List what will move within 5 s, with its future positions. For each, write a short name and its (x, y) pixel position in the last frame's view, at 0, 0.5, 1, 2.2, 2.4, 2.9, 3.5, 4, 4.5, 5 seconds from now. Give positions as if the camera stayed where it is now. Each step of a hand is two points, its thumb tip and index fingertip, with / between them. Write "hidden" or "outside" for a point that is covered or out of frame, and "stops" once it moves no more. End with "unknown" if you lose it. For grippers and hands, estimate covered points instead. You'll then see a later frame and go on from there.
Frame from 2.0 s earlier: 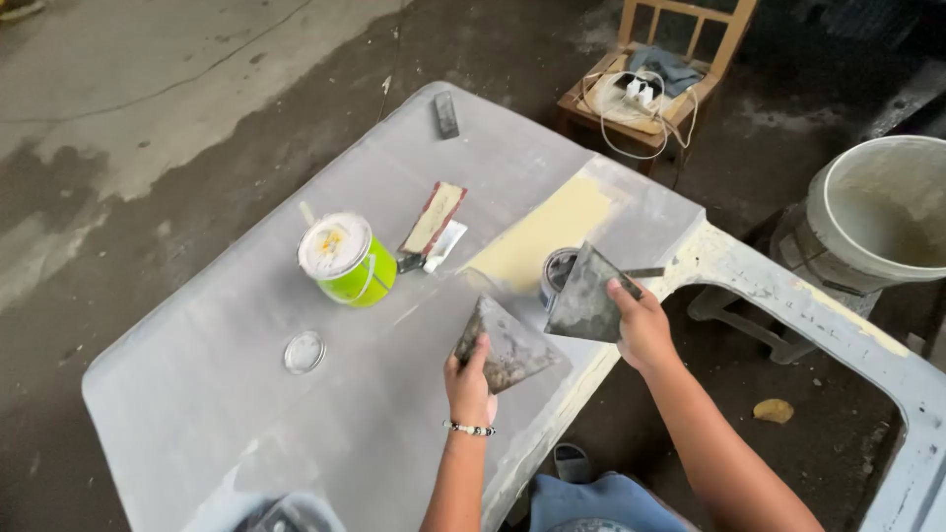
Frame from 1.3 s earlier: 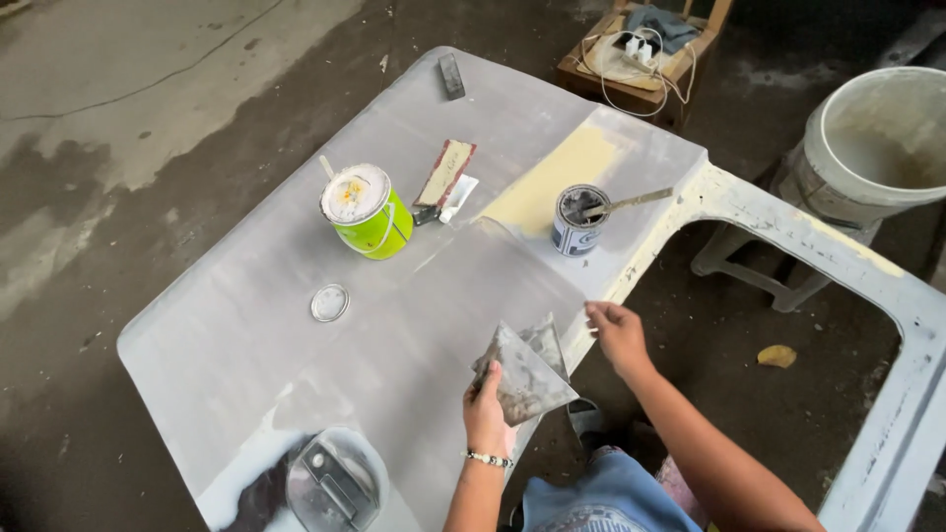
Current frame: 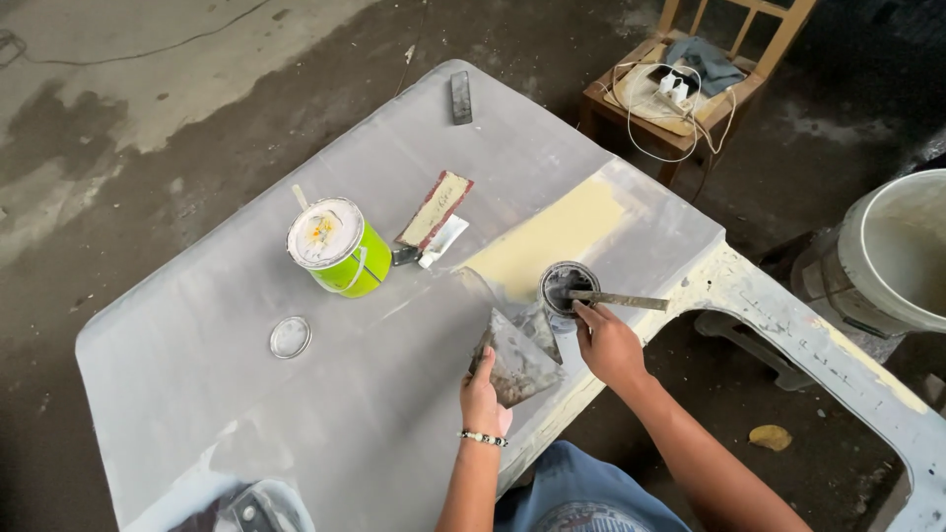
metal putty scraper blade: (516, 365) (528, 385) (425, 502) (467, 407) (491, 349) (550, 331) (554, 296) (537, 293) (538, 310) (529, 304)
metal putty scraper blade: (540, 332) (551, 331) (512, 403) (601, 378) (634, 353) (615, 324) (557, 318) (526, 301) (559, 305) (542, 312)
left hand: (488, 349)/(491, 349) (498, 365)/(506, 350) (397, 497)/(389, 478) (443, 419)/(408, 397) (473, 361)/(467, 360) (550, 330)/(550, 304) (558, 310)/(554, 280) (537, 306)/(536, 280) (536, 320)/(536, 305) (532, 325)/(535, 314)
right hand: (579, 322)/(574, 307) (572, 346)/(553, 349) (536, 396)/(525, 378) (641, 405)/(647, 404) (684, 343)/(680, 344) (625, 337)/(620, 326) (571, 338)/(550, 302) (555, 335)/(539, 294) (568, 330)/(558, 295) (559, 336)/(542, 295)

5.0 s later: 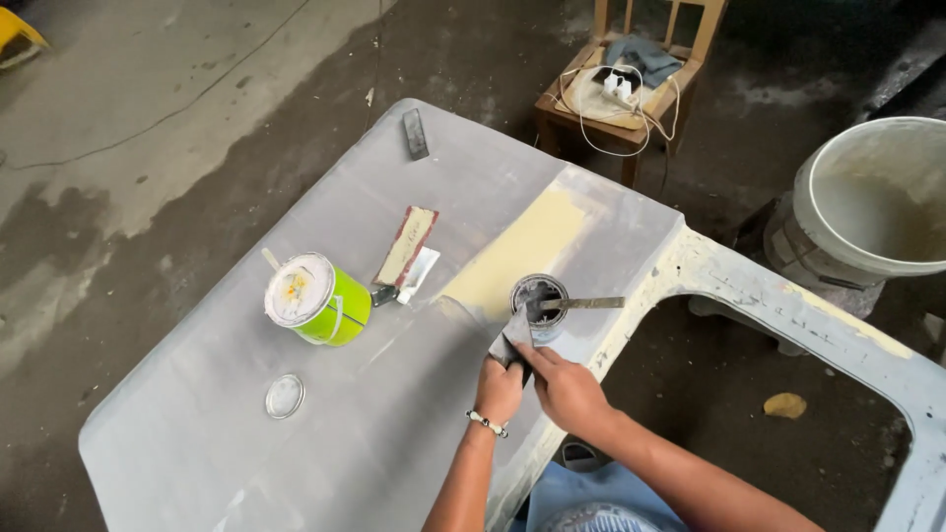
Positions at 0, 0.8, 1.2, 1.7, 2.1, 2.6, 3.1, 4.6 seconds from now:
metal putty scraper blade: (511, 337) (513, 342) (524, 335) (516, 345) (517, 338) (518, 343) (520, 346) (507, 377)
metal putty scraper blade: (520, 349) (534, 334) (517, 358) (528, 357) (526, 349) (532, 350) (569, 342) (524, 361)
left hand: (517, 358)/(519, 346) (523, 357)/(524, 362) (527, 363)/(529, 364) (520, 371)/(525, 370) (523, 362)/(526, 365) (523, 368)/(526, 368) (514, 356)/(501, 342) (514, 349)/(523, 372)
right hand: (541, 371)/(518, 332) (550, 350)/(535, 317) (547, 376)/(520, 337) (548, 367)/(526, 327) (543, 367)/(524, 330) (549, 373)/(532, 337) (573, 347)/(568, 324) (544, 381)/(522, 348)

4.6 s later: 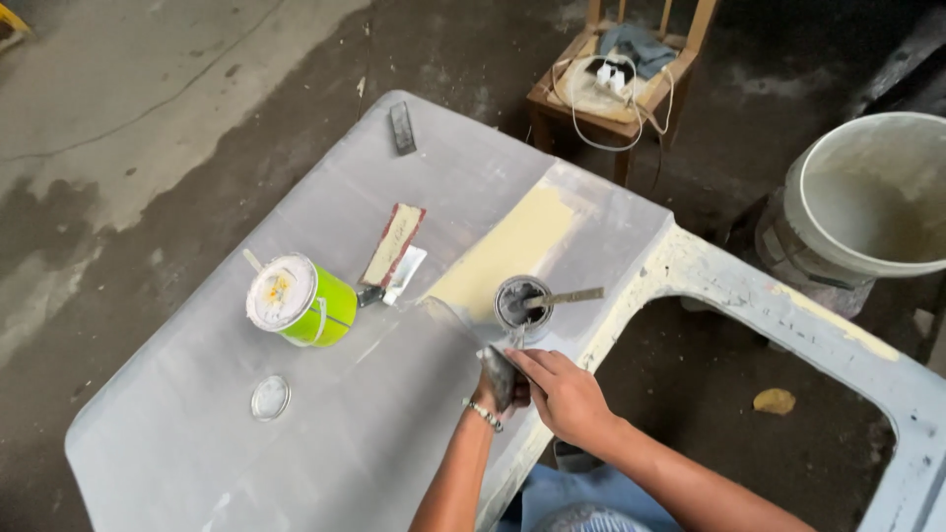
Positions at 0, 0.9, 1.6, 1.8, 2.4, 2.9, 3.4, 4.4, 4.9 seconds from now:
metal putty scraper blade: (497, 375) (507, 370) (514, 397) (509, 406) (508, 409) (532, 403) (474, 474) outside outside
metal putty scraper blade: (511, 362) (566, 362) (556, 355) (546, 384) (551, 375) (576, 355) (502, 460) outside outside
left hand: (504, 348)/(513, 370) (486, 339)/(485, 349) (503, 360)/(504, 369) (501, 366)/(501, 378) (493, 376)/(498, 387) (504, 390)/(507, 388) (491, 466)/(471, 459) outside outside
right hand: (531, 382)/(509, 349) (569, 367)/(549, 339) (562, 356)/(554, 335) (547, 366)/(538, 352) (555, 351)/(550, 350) (579, 352)/(581, 339) (513, 477)/(489, 450) outside outside

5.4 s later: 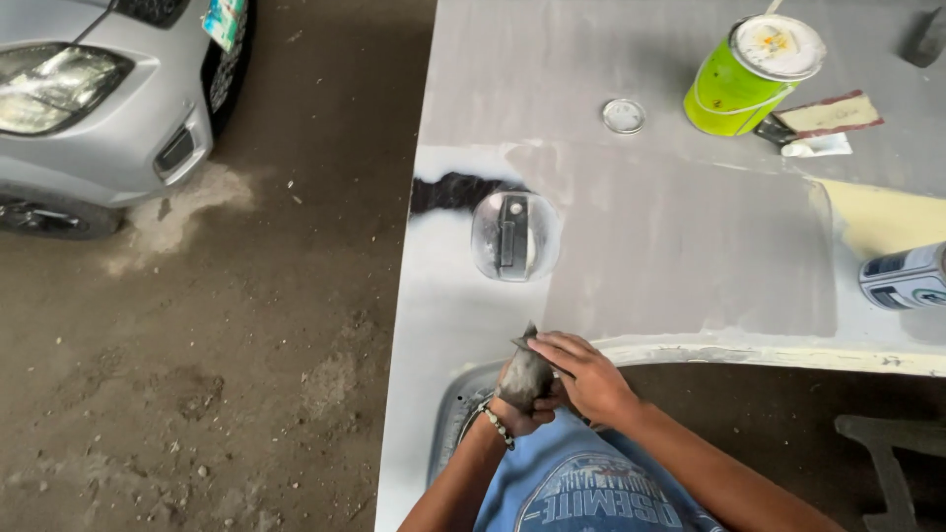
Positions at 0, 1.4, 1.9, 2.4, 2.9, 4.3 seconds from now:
metal putty scraper blade: (522, 377) (504, 372) (464, 386) (456, 373) (452, 357) (452, 260)
metal putty scraper blade: (538, 353) (524, 361) (482, 369) (475, 362) (466, 352) (467, 254)
left hand: (529, 345)/(547, 367) (485, 348)/(493, 354) (451, 355)/(461, 362) (448, 344)/(462, 345) (447, 332)/(463, 337) (455, 237)/(467, 237)
right hand: (556, 380)/(527, 355) (544, 325)/(536, 314) (475, 413)/(468, 373) (487, 352)/(494, 313) (494, 347)/(502, 306) (514, 172)/(534, 146)

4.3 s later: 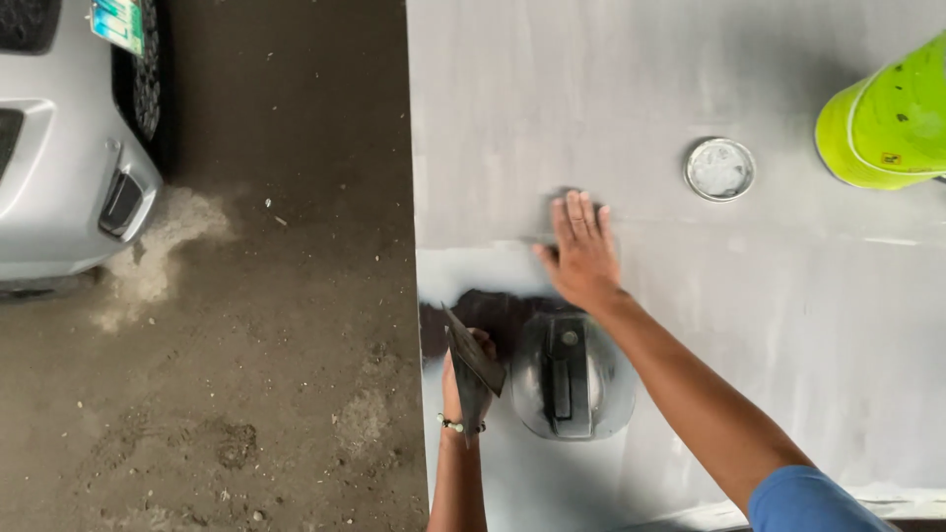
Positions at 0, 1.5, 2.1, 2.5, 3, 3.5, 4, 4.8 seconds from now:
metal putty scraper blade: (467, 377) outside outside outside outside outside outside outside
metal putty scraper blade: (485, 364) outside outside outside outside outside outside outside
left hand: (465, 342)/(481, 335) outside (578, 529)/(596, 531) outside outside outside outside outside
right hand: (533, 245)/(557, 196) (580, 501)/(551, 465) (564, 485)/(536, 439) (525, 518)/(485, 489) outside/(418, 497) outside outside outside

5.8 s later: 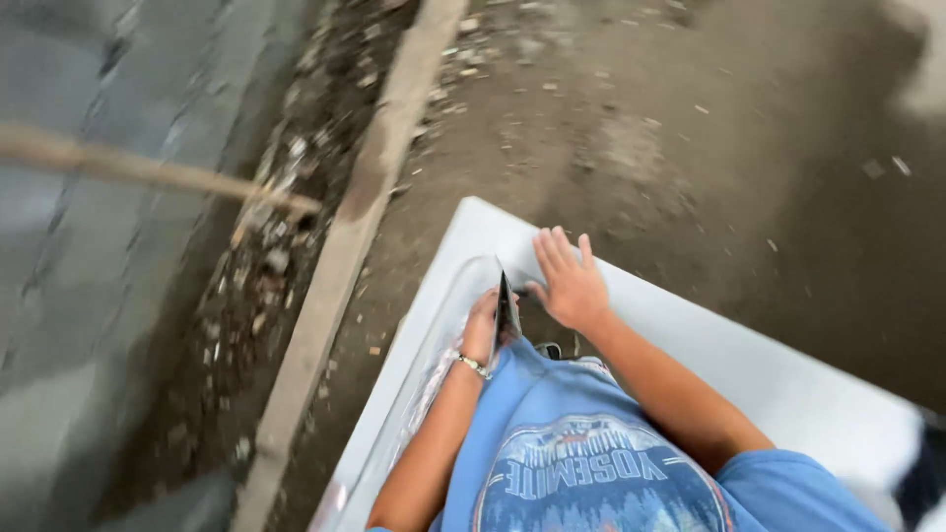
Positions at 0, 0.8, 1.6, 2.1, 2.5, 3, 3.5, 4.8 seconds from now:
metal putty scraper blade: (501, 307) (599, 332) (667, 393) (670, 387) (670, 390) (643, 375) (631, 413) outside
metal putty scraper blade: (511, 307) (600, 345) (674, 407) (675, 396) (669, 400) (637, 387) (624, 425) outside
left hand: (499, 291)/(514, 298) (614, 315)/(613, 328) (695, 382)/(683, 392) (705, 377)/(691, 394) (703, 389)/(681, 400) (674, 380)/(653, 383) (657, 421)/(634, 415) outside
right hand: (532, 286)/(539, 238) (616, 335)/(656, 309) (852, 445)/(899, 470) (848, 461)/(900, 492) (635, 430)/(681, 438) (613, 439)/(660, 467) outside outside

